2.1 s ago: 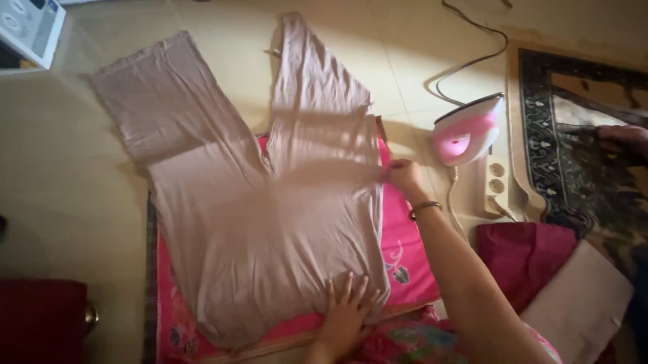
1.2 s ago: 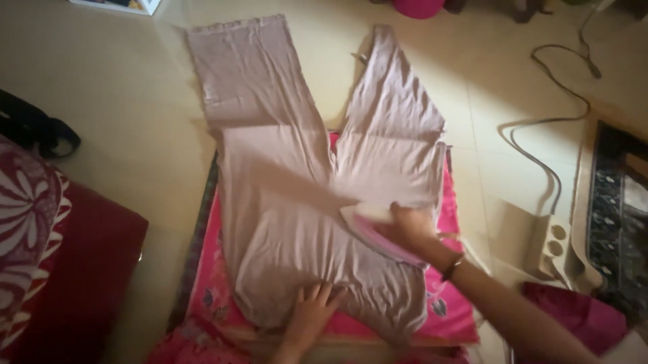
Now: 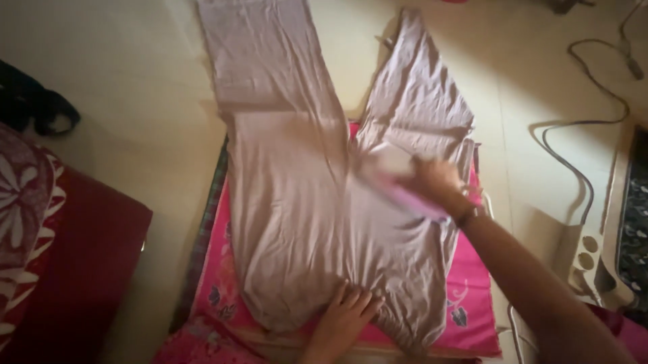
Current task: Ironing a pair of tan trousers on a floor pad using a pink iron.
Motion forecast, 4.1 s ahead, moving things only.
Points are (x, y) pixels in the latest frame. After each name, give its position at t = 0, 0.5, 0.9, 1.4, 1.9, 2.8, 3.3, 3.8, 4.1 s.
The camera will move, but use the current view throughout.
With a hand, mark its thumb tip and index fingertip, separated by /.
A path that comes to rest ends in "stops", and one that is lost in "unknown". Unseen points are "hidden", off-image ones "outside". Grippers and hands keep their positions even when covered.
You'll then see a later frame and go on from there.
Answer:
pink and white iron: (402, 182) (392, 164) (390, 161) (432, 182) (428, 200) (418, 199) (424, 251) (453, 210) (415, 258)
tan trousers: (336, 187) (338, 187) (338, 190) (340, 188) (341, 192) (344, 189) (348, 191) (357, 191) (348, 198)
left hand: (367, 319)/(381, 299) (369, 323)/(381, 300) (369, 320)/(378, 301) (369, 322)/(382, 304) (372, 327)/(382, 316) (442, 291)/(440, 293) (410, 340)/(424, 325) (401, 327)/(402, 316) (411, 337)/(419, 317)
right hand: (389, 184)/(415, 168) (380, 160)/(399, 144) (376, 148)/(398, 143) (422, 177)/(444, 164) (418, 199)/(436, 178) (412, 200)/(426, 183) (429, 259)/(440, 238) (446, 205)/(467, 191) (412, 259)/(430, 242)

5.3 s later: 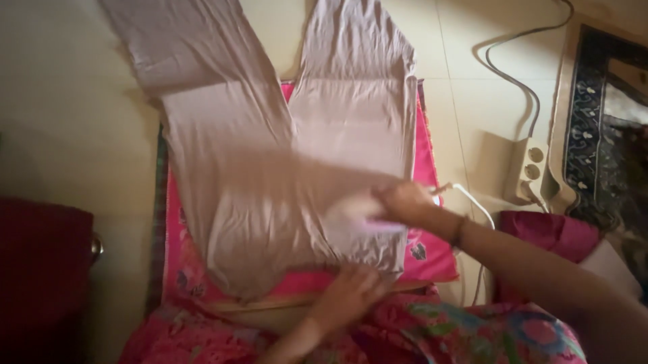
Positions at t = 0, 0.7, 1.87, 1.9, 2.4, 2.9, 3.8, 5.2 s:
pink and white iron: (367, 212) (353, 222) (370, 214) (370, 222) (388, 195) (402, 141) (388, 149) (367, 129)
left hand: (372, 298)/(384, 282) (323, 258)/(328, 246) (400, 306)/(408, 293) (399, 304)/(405, 292) (395, 291)/(405, 275) (387, 300)/(394, 286) (346, 302)/(333, 270) (346, 296)/(335, 265)
right hand: (371, 225)/(384, 204) (355, 232)/(363, 208) (368, 222)/(380, 199) (371, 231)/(383, 208) (378, 197)/(394, 183) (387, 127)/(414, 126) (394, 121)/(405, 102) (355, 125)/(374, 108)

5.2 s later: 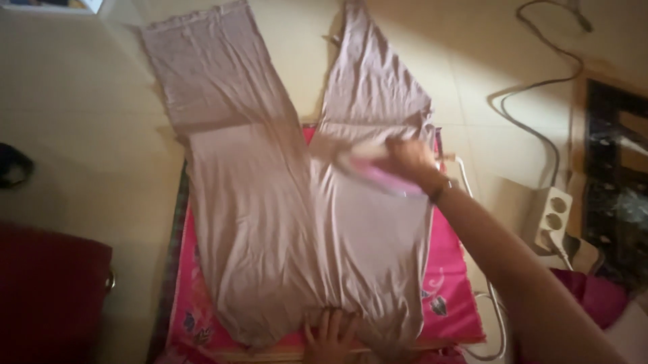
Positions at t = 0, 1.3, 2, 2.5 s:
pink and white iron: (383, 168) (403, 294) (401, 310) (513, 179)
tan trousers: (304, 192) (316, 201) (321, 192) (299, 177)
left hand: (368, 347)/(354, 312) (350, 340)/(346, 332) (349, 330)/(341, 321) (350, 292)/(346, 280)
right hand: (370, 165)/(389, 148) (403, 297)/(401, 265) (386, 304)/(398, 272) (491, 178)/(510, 177)

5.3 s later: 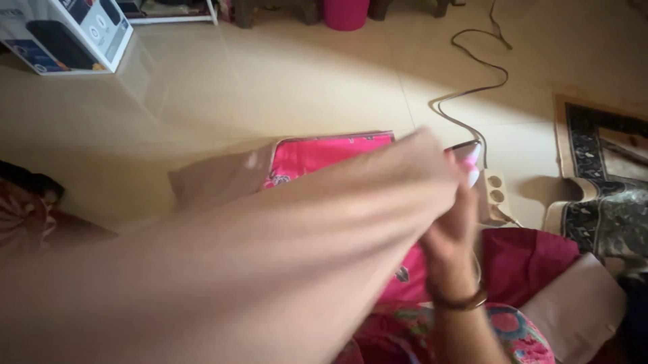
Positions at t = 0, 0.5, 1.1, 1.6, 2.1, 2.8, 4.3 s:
tan trousers: (253, 258) (261, 234) (271, 207) (272, 231) (241, 202) (275, 235) (283, 241)

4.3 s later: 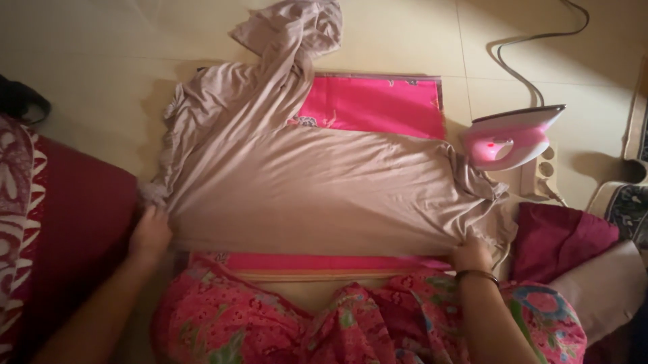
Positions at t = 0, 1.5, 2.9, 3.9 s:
pink and white iron: (509, 139) (537, 113) (313, 142) (239, 226)
tan trousers: (294, 172) (302, 172) (268, 167) (261, 160)
left hand: (164, 238)/(161, 234) (285, 104)/(283, 102) (172, 216)/(166, 208) (171, 231)/(164, 225)
right hand: (457, 248)/(461, 235) (544, 124)/(552, 128) (290, 138)/(314, 117) (233, 226)/(246, 203)

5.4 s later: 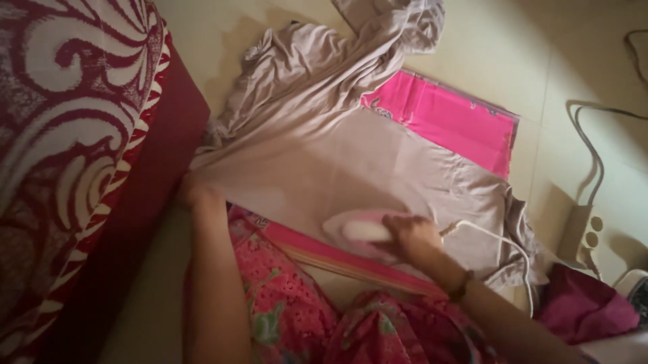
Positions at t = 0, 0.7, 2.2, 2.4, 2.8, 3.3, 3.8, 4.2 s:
pink and white iron: (372, 233) (366, 236) (409, 152) (409, 155) (400, 209) (453, 175) (429, 243) (423, 232)
tan trousers: (339, 152) (336, 153) (344, 165) (345, 168) (343, 155) (341, 146) (343, 145) (346, 148)
left hand: (226, 200)/(214, 191) (226, 200)/(212, 189) (225, 183)/(203, 169) (225, 184)/(202, 169) (228, 186)/(204, 171) (233, 191)/(207, 176) (243, 197)/(215, 180) (242, 189)/(212, 171)
right hand: (373, 239)/(390, 222) (371, 242)/(388, 223) (401, 143)/(422, 128) (403, 146)/(424, 131) (402, 217)/(419, 196) (448, 171)/(469, 153) (431, 249)/(447, 235) (422, 243)/(440, 231)

